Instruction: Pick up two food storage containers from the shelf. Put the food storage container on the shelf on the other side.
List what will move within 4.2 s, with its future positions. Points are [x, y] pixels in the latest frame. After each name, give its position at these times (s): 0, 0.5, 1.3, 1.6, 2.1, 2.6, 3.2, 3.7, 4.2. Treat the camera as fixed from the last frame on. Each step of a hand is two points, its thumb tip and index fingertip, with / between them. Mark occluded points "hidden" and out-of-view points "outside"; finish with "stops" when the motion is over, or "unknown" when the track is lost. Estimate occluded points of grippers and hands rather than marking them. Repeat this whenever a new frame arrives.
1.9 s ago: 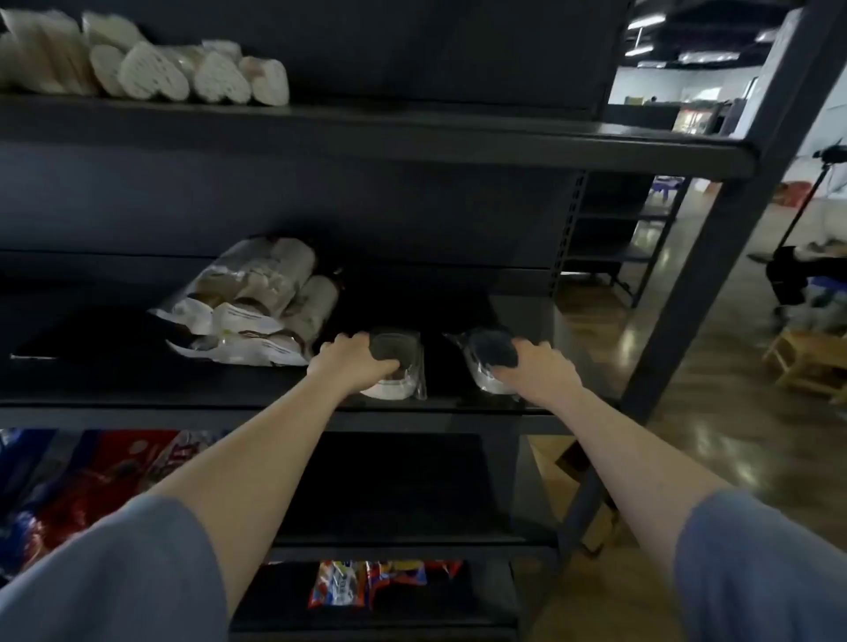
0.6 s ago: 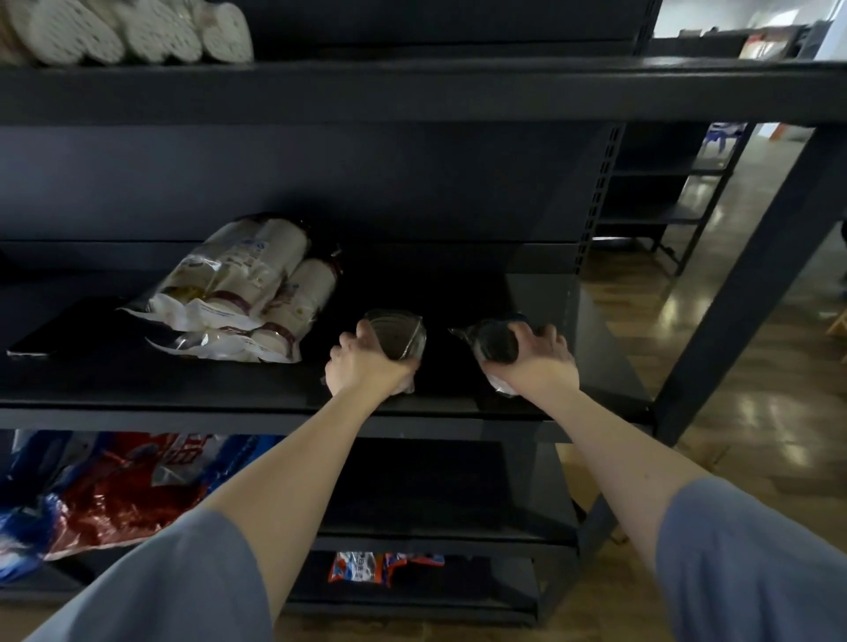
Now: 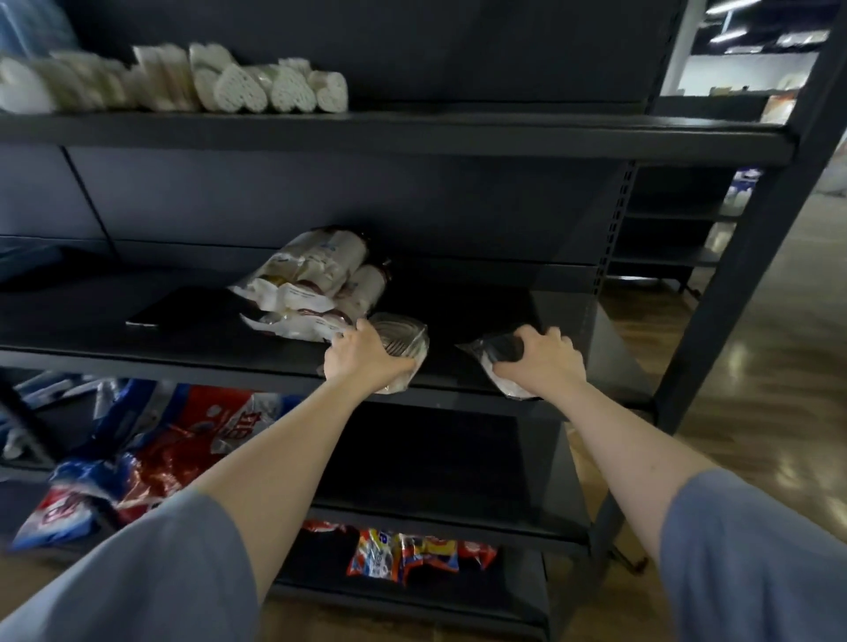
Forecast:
beige-lidded container in plastic wrap: [396, 351] [277, 493] hidden hidden hidden hidden hidden hidden hidden
blue-lidded container in plastic wrap: [506, 363] [438, 420] outside hidden hidden hidden hidden hidden hidden
left hand: [411, 361]/[361, 328] [312, 497]/[219, 486] unknown
right hand: [492, 363]/[518, 335] [433, 440]/[446, 389] unknown

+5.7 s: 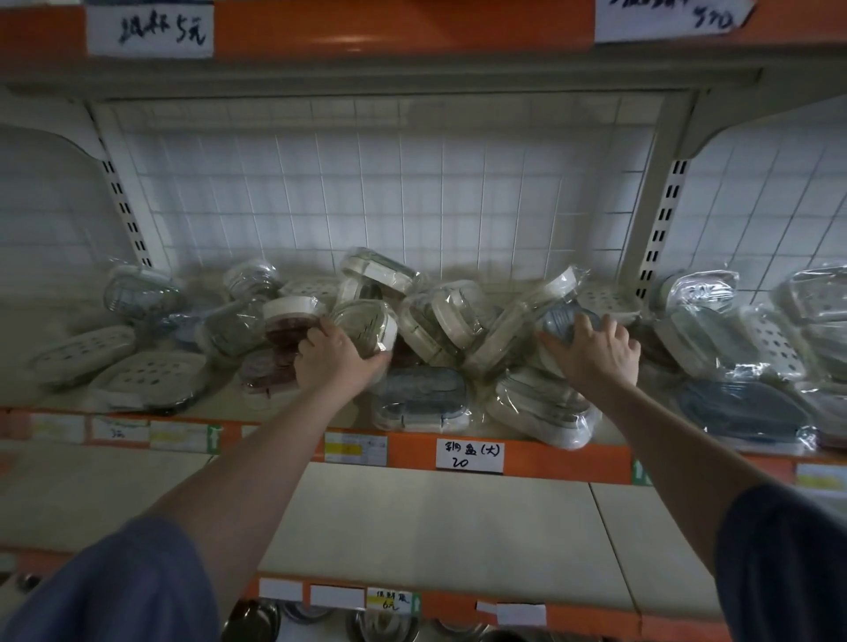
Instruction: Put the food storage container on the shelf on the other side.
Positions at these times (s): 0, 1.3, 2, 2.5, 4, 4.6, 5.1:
beige-lidded container in plastic wrap: [363, 334] [355, 348] [355, 348] [355, 348] [358, 359] stops
blue-lidded white container in plastic wrap: [150, 380] [150, 380] [150, 380] [150, 380] [148, 372] [145, 365] [158, 346]
left hand: [391, 349]/[318, 313] [309, 348]/[252, 335] [119, 344]/[84, 324] [142, 349]/[109, 317] [143, 386]/[170, 358] [165, 336]/[171, 325] [167, 396]/[170, 314]
right hand: [540, 329]/[579, 319] [479, 319]/[493, 307] [297, 318]/[325, 300] [303, 322]/[333, 307] [309, 352]/[351, 322] stops

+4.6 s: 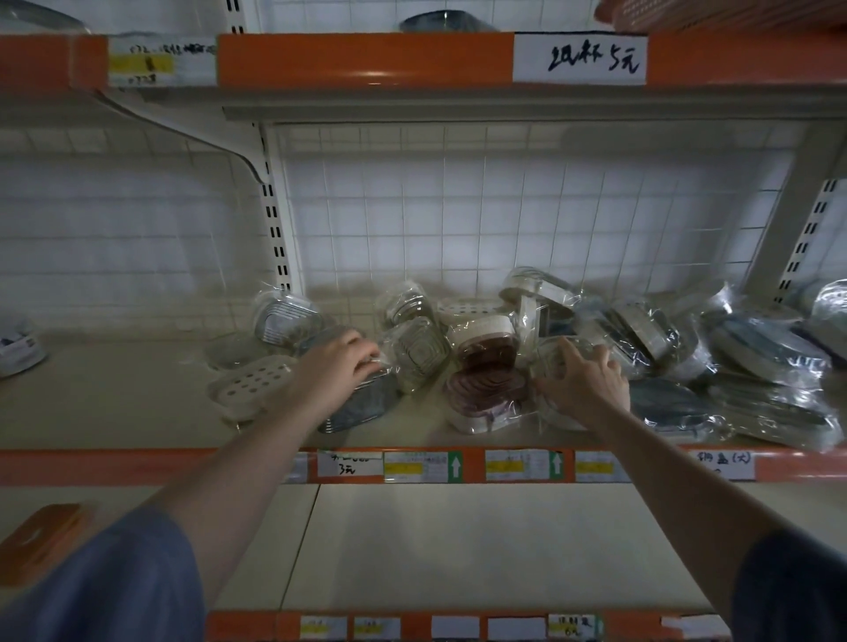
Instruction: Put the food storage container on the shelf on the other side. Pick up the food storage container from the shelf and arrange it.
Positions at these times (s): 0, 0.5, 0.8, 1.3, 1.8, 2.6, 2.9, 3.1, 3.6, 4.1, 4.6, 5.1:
beige-lidded container in plastic wrap: [560, 377] [561, 377] [561, 376] [558, 388] [560, 429] [544, 587] [487, 581] [463, 578] [424, 538] [412, 529] [393, 502] [389, 512]
blue-lidded white container in plastic wrap: [355, 394] [352, 374] [355, 373] [359, 370] [351, 403] [322, 617] [306, 588] [307, 570] [337, 545] [344, 534] [337, 509] [327, 515]
left hand: [377, 363]/[376, 351] [368, 427]/[363, 340] [346, 433]/[354, 347] [386, 400]/[346, 336] [389, 428]/[325, 368] [362, 628]/[286, 563] [338, 597]/[282, 545] [334, 577]/[288, 537] [355, 546]/[317, 529] [354, 531]/[339, 508] [350, 522]/[340, 490] [331, 565]/[323, 529]
right hand: [535, 371]/[558, 339] [534, 370]/[558, 340] [532, 374]/[566, 341] [523, 390]/[575, 361] [527, 435]/[574, 394] [512, 583]/[547, 548] [459, 579]/[496, 552] [440, 574]/[474, 550] [407, 543]/[431, 518] [400, 547]/[414, 513] [380, 515]/[397, 485] [398, 551]/[416, 526]

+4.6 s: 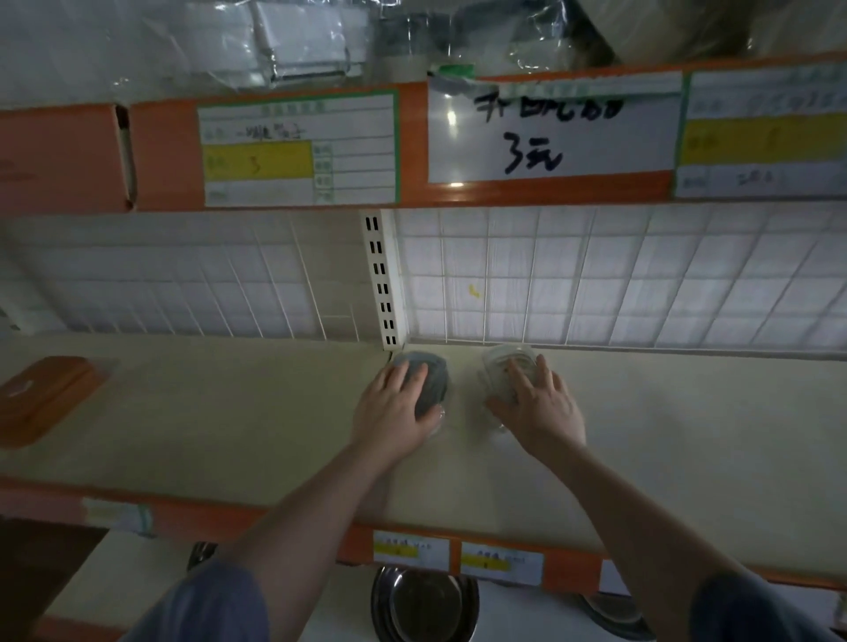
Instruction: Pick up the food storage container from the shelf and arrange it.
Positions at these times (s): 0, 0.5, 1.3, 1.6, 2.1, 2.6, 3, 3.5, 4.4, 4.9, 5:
gray-lidded white container in plastic wrap: [271, 40] [271, 40] [271, 40] [271, 40] [271, 40] [277, 41] outside outside [304, 54] [311, 61] [305, 54]
beige-lidded container in plastic wrap: [668, 26] [668, 26] [668, 26] [668, 26] [668, 26] [632, 20] [615, 18] [610, 49] [611, 34] [603, 47] [607, 38]
left hand: [440, 402]/[422, 358] [426, 458]/[402, 404] unknown
right hand: [486, 395]/[510, 356] [538, 447]/[563, 412] unknown

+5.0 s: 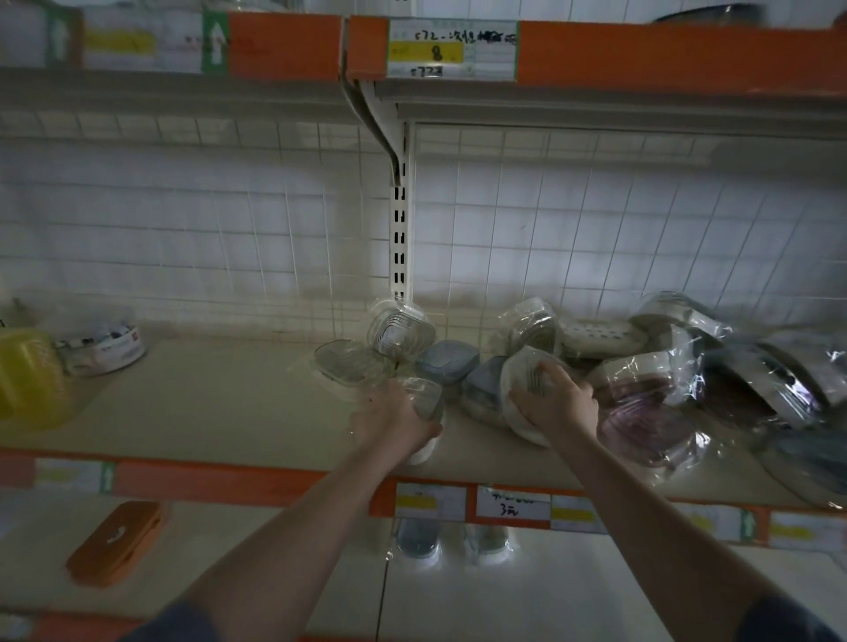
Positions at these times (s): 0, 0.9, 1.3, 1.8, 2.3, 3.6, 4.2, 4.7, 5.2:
gray-lidded white container in plastic wrap: [413, 416] [383, 510] outside outside [421, 610] [418, 568] stops
beige-lidded container in plastic wrap: [535, 393] [573, 516] [609, 640] outside [525, 622] [500, 574] stops
left hand: [443, 424]/[397, 384] [423, 537]/[351, 472] outside/[360, 634] outside/[393, 619] [447, 628]/[406, 577] [435, 600]/[397, 563] outside/[411, 615] [467, 613]/[419, 579] [373, 432]/[340, 410]
right hand: [513, 387]/[538, 358] [557, 545]/[587, 497] outside/[629, 635] outside [504, 629]/[526, 611] [508, 608]/[520, 582] outside/[626, 617] [706, 587]/[704, 563] [574, 444]/[579, 419]

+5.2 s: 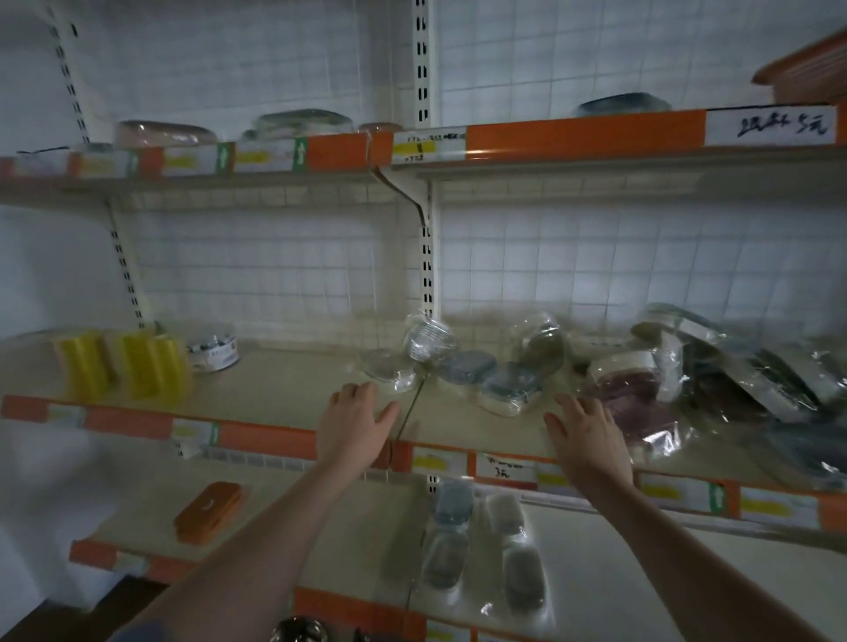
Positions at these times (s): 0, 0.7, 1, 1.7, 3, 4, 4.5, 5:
gray-lidded container in plastic wrap: [389, 371] [391, 368] [392, 374] [385, 393] [405, 392] [595, 579] [599, 586] [598, 591]
blue-lidded container in plastic wrap: [510, 389] [503, 388] [511, 389] [520, 408] [530, 410] outside outside [692, 608]
left hand: [393, 398]/[371, 385] [393, 376]/[387, 350] [397, 385]/[387, 366] [390, 399]/[373, 384] [420, 400]/[398, 364] [667, 618]/[585, 540] [648, 605]/[585, 551] [637, 597]/[585, 565]
right hand: [549, 415]/[558, 399] [491, 373]/[502, 357] [500, 378]/[497, 368] [505, 376]/[529, 376] [501, 405]/[526, 385] outside outside/[779, 628] [676, 607]/[688, 581]

